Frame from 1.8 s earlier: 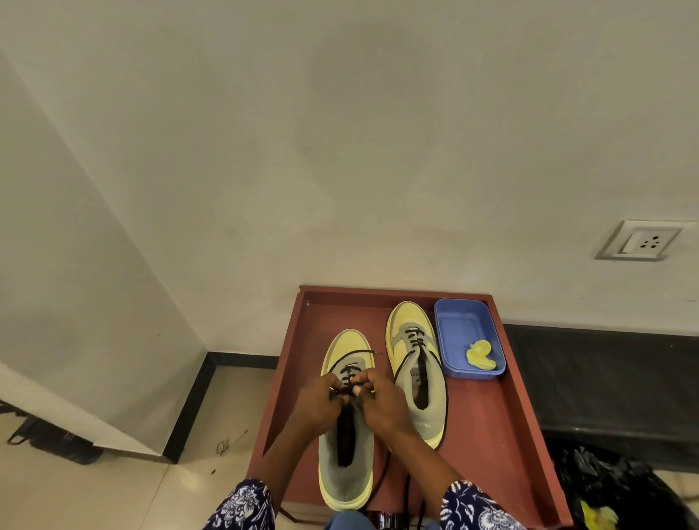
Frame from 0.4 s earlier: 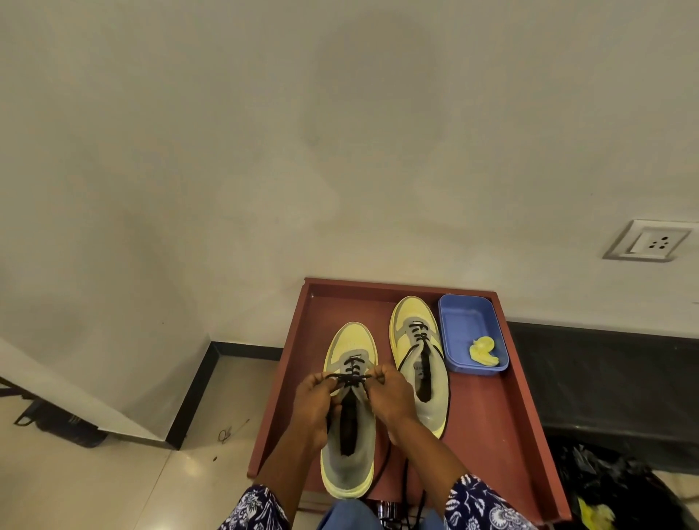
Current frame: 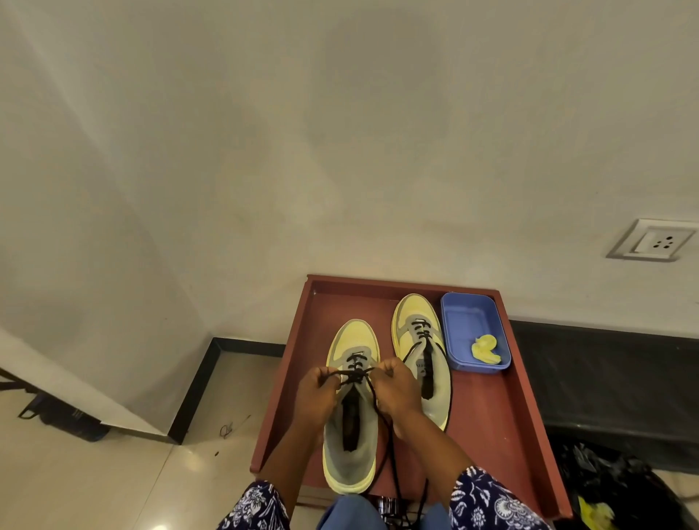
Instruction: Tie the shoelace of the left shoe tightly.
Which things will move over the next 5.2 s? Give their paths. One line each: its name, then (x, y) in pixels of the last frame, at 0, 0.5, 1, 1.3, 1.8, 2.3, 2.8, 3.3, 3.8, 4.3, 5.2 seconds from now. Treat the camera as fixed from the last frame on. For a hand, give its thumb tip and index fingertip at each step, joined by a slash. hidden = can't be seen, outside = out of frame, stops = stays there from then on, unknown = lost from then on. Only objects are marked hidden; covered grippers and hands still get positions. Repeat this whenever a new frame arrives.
left hand: (335, 377)/(340, 377) (334, 380)/(338, 381) (330, 378)/(332, 385) (328, 377)/(331, 380) (326, 375)/(331, 379) (313, 374)/(322, 375) (322, 364)/(316, 374) (320, 369)/(310, 379) (316, 369)/(308, 382) (311, 368)/(307, 380) (307, 371)/(305, 381)
right hand: (374, 373)/(373, 375) (371, 380)/(367, 383) (377, 367)/(379, 373) (373, 372)/(371, 365) (379, 359)/(376, 367) (376, 356)/(389, 375) (386, 340)/(399, 361) (383, 356)/(406, 368) (403, 344)/(417, 364) (406, 349)/(419, 369) (411, 350)/(416, 360)

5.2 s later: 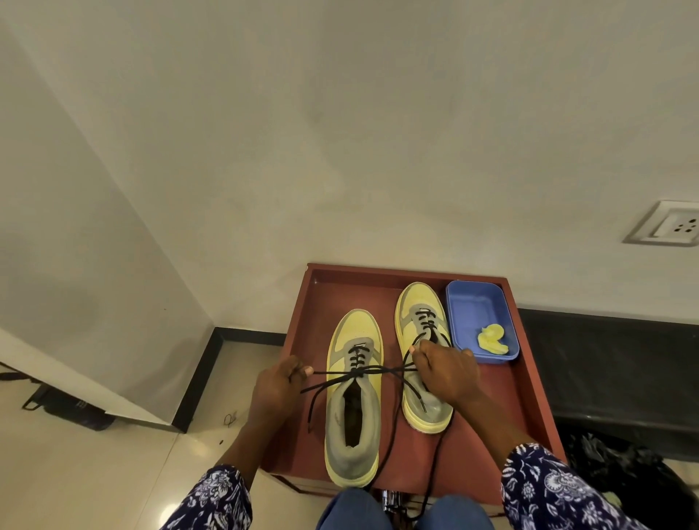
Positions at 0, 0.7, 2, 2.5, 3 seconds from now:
yellow and grey sneaker: (354, 397) (354, 398) (354, 395) (353, 391) (330, 350)
left hand: (307, 363)/(306, 374) (334, 376)/(333, 363) (344, 381)/(350, 386) (335, 393)/(337, 381) (312, 350)/(313, 343)
right hand: (415, 342)/(420, 352) (387, 377)/(391, 382) (353, 401)/(379, 379) (366, 403)/(381, 379) (344, 358)/(354, 346)

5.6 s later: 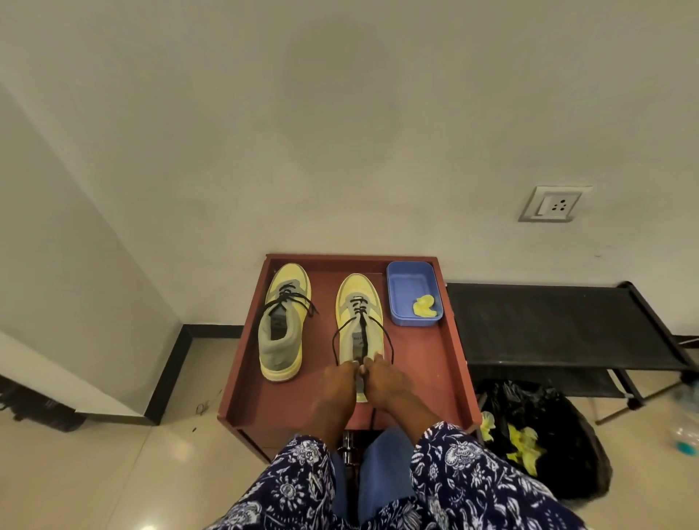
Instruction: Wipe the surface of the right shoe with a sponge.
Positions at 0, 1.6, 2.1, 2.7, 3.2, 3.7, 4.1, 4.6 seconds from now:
small yellow sponge: (424, 307) (424, 307) (425, 299) (402, 294) (380, 332) (385, 365) (365, 379) (358, 379)
right hand: (361, 371)/(363, 365) (401, 311)/(401, 311) (407, 319)/(408, 308) (399, 294)/(399, 295) (379, 338)/(370, 330) (382, 371)/(384, 362) (362, 384)/(364, 382) (357, 381)/(360, 381)

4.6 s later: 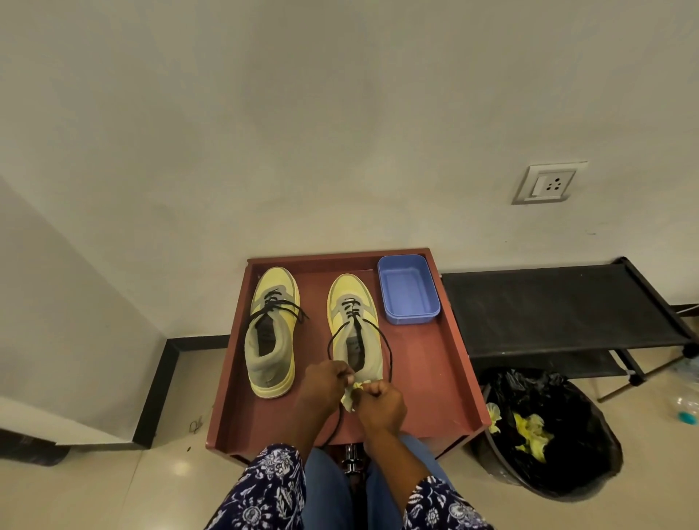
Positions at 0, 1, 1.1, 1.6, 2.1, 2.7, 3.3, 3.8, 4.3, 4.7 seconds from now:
small yellow sponge: (356, 390) (361, 393) (362, 392) (369, 385) (364, 388) (381, 363) (382, 366) (370, 395) (369, 350) (368, 375)
right hand: (355, 392)/(359, 393) (359, 395)/(363, 390) (359, 393)/(363, 387) (368, 387)/(374, 382) (361, 388)/(365, 383) (383, 372)/(378, 361) (381, 369)/(377, 361) (372, 395)/(367, 383) (370, 352)/(369, 345) (369, 376)/(367, 366)

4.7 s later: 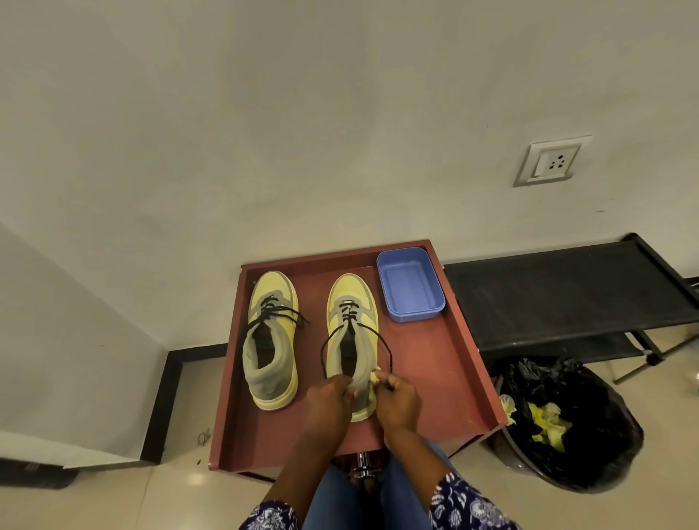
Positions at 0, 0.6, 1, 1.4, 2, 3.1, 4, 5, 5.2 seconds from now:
small yellow sponge: (374, 379) (370, 378) (372, 359) (368, 357) (381, 385) (375, 384) (374, 394) (364, 362) (365, 343)
left hand: (352, 384)/(353, 383) (347, 379)/(349, 375) (350, 387)/(354, 384) (350, 385)/(353, 385) (349, 395)/(351, 385) (348, 396)/(350, 385) (347, 396)/(348, 389) (343, 369)/(341, 379) (342, 375)/(341, 373)
right hand: (376, 380)/(373, 369) (375, 383)/(370, 371) (377, 356)/(373, 347) (375, 364)/(371, 349) (378, 387)/(376, 375) (378, 390)/(375, 374) (372, 404)/(368, 385) (367, 364)/(364, 354) (371, 341)/(368, 333)

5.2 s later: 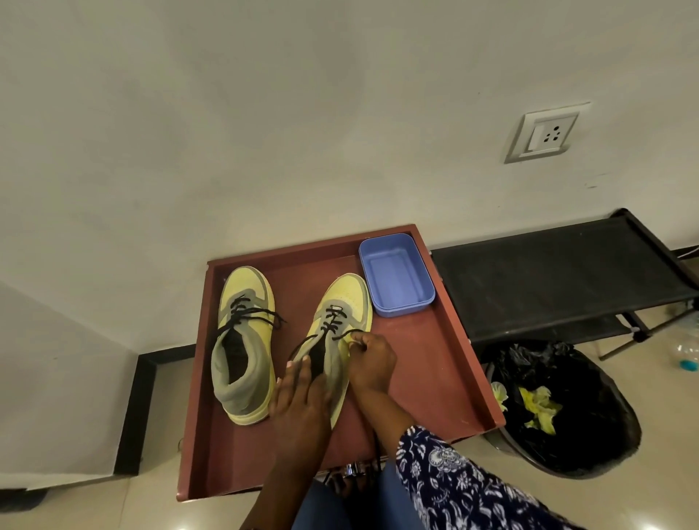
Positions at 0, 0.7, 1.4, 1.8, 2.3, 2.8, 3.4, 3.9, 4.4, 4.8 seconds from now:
small yellow sponge: (348, 343) (347, 380) (348, 355) (351, 338) (351, 355) (362, 313) (357, 350) (360, 321) (344, 372) (356, 318)
left hand: (324, 385)/(324, 380) (325, 396)/(319, 390) (310, 368)/(314, 341) (313, 373)/(322, 350) stops
right hand: (355, 341)/(352, 332) (352, 383)/(345, 371) (353, 359)/(345, 352) (363, 340)/(355, 332) (359, 358)/(350, 347) (370, 317)/(364, 308) (364, 354)/(359, 340) (364, 329)/(361, 314) (348, 377)/(341, 358) (361, 322)/(357, 311)

